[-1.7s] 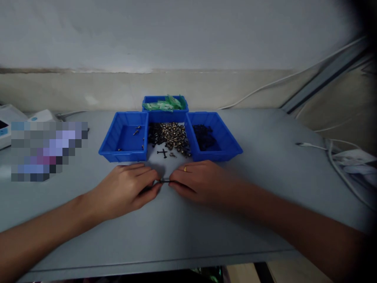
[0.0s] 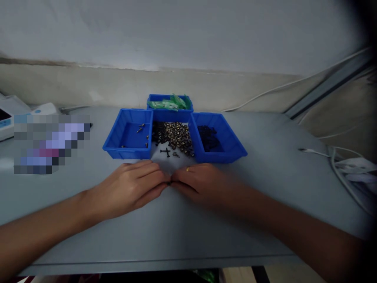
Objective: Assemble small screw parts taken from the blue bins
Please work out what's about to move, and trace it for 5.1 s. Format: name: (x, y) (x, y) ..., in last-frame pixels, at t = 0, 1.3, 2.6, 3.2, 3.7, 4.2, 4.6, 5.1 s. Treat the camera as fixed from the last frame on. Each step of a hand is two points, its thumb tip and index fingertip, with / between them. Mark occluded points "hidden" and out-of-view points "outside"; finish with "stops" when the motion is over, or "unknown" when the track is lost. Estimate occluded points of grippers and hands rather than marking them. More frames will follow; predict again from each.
right hand: (175, 184)/(178, 189) (176, 184)/(177, 183) (176, 186)/(173, 182) (176, 183)/(173, 180) (176, 184)/(174, 184) (175, 187)/(174, 182) (176, 183)/(176, 182) (179, 181)/(178, 181)

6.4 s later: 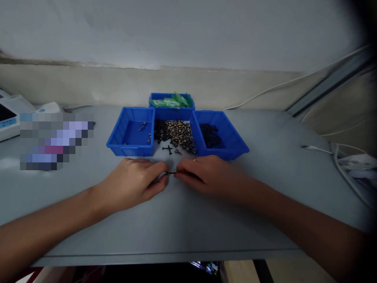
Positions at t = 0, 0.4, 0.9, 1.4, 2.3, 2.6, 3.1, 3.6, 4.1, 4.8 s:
left hand: (165, 177)/(163, 174) (165, 178)/(160, 178) (165, 177)/(164, 176) (168, 182)/(172, 178) (168, 178)/(163, 178) (166, 176)/(166, 174) (169, 179)/(169, 174) (169, 180)/(171, 176) (166, 176)/(164, 177) (167, 178)/(163, 181)
right hand: (179, 175)/(182, 177) (179, 177)/(178, 177) (180, 176)/(178, 175) (177, 178)/(175, 180) (179, 174)/(180, 176) (181, 173)/(180, 175) (179, 178)/(179, 180) (180, 178)/(178, 179) (179, 178)/(185, 179) (178, 182)/(179, 179)

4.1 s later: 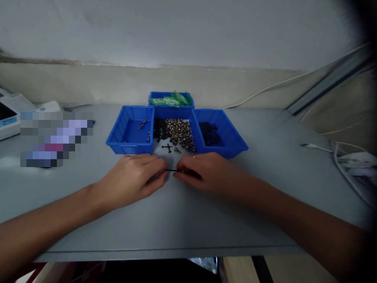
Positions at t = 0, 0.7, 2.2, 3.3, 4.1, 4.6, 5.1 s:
left hand: (165, 174)/(163, 175) (166, 176)/(162, 178) (167, 174)/(168, 169) (167, 175)/(164, 174) (169, 180)/(171, 175) (165, 179)/(161, 179) (164, 174)/(164, 169)
right hand: (179, 176)/(184, 177) (177, 179)/(178, 177) (178, 169)/(176, 169) (180, 172)/(177, 173) (179, 176)/(178, 179) (176, 179)/(177, 179) (181, 174)/(179, 174)

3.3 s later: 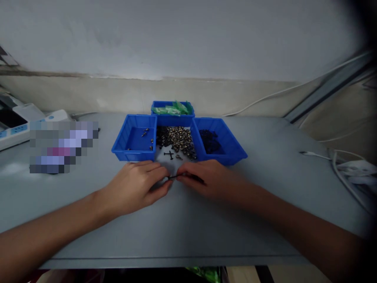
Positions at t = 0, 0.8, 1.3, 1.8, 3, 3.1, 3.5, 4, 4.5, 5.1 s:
small black screw: (173, 177) (177, 181) (173, 182) (173, 176) (180, 182) (180, 182) (179, 182) (176, 180) stops
left hand: (170, 183)/(166, 181) (172, 188)/(173, 182) (168, 186)/(163, 186) (167, 181)/(167, 176) (173, 192)/(175, 188) (173, 192)/(176, 187) (173, 191)/(177, 186) (170, 186)/(172, 180) (169, 184)/(169, 180) (167, 183)/(167, 179)
right hand: (182, 179)/(179, 181) (181, 184)/(180, 186) (178, 186)/(179, 186) (183, 181)/(181, 182) (183, 188)/(180, 188) (182, 188)/(180, 189) (183, 188)/(181, 188) (182, 185)/(183, 187) stops

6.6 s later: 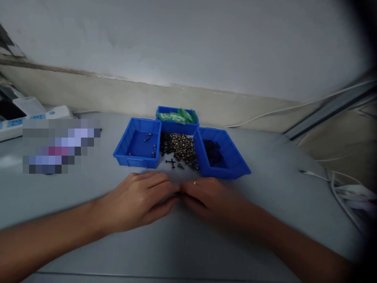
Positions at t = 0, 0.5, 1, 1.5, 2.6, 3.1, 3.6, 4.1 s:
small black screw: (179, 193) (176, 193) (173, 189) (205, 146) hidden hidden hidden hidden
small black screw: (173, 164) (173, 164) (173, 164) (173, 164) (174, 172) (176, 183) (174, 183) (171, 182)
left hand: (173, 202)/(177, 193) (170, 199)/(165, 200) (167, 194)/(162, 196) (166, 187)/(168, 175) (163, 184)/(164, 173) (163, 183)/(165, 160) (163, 184)/(163, 172) (164, 187)/(172, 177)
right hand: (183, 198)/(183, 204) (186, 194)/(187, 198) (184, 199)/(177, 196) (213, 157)/(203, 154) (180, 190)/(173, 183) (181, 195)/(178, 195) (185, 191)/(174, 190) (199, 191)/(175, 191)

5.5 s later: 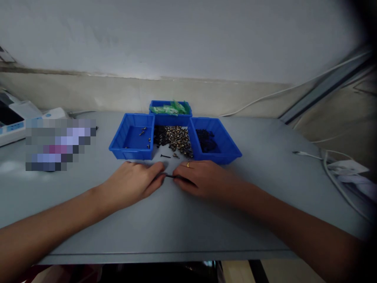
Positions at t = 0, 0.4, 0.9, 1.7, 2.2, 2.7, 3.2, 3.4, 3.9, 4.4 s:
small black screw: (170, 176) (172, 178) (171, 176) (172, 173) (170, 174) (171, 177) (174, 184) (172, 180) (170, 176) (176, 178)
left hand: (162, 176)/(159, 174) (162, 170)/(163, 156) (165, 175)/(156, 181) (163, 186)/(157, 188) (164, 178)/(160, 179) (165, 179)/(163, 181) (166, 189)/(168, 190) (163, 185)/(164, 187) (166, 183)/(163, 182) (168, 186)/(176, 177)
right hand: (178, 181)/(177, 181) (181, 178)/(179, 180) (181, 179)/(180, 180) (182, 178)/(180, 176) (181, 179)/(179, 178) (177, 182)/(178, 181) (175, 187)/(181, 186) (174, 189)/(181, 184) (179, 178)/(177, 179) (179, 180)/(178, 182)

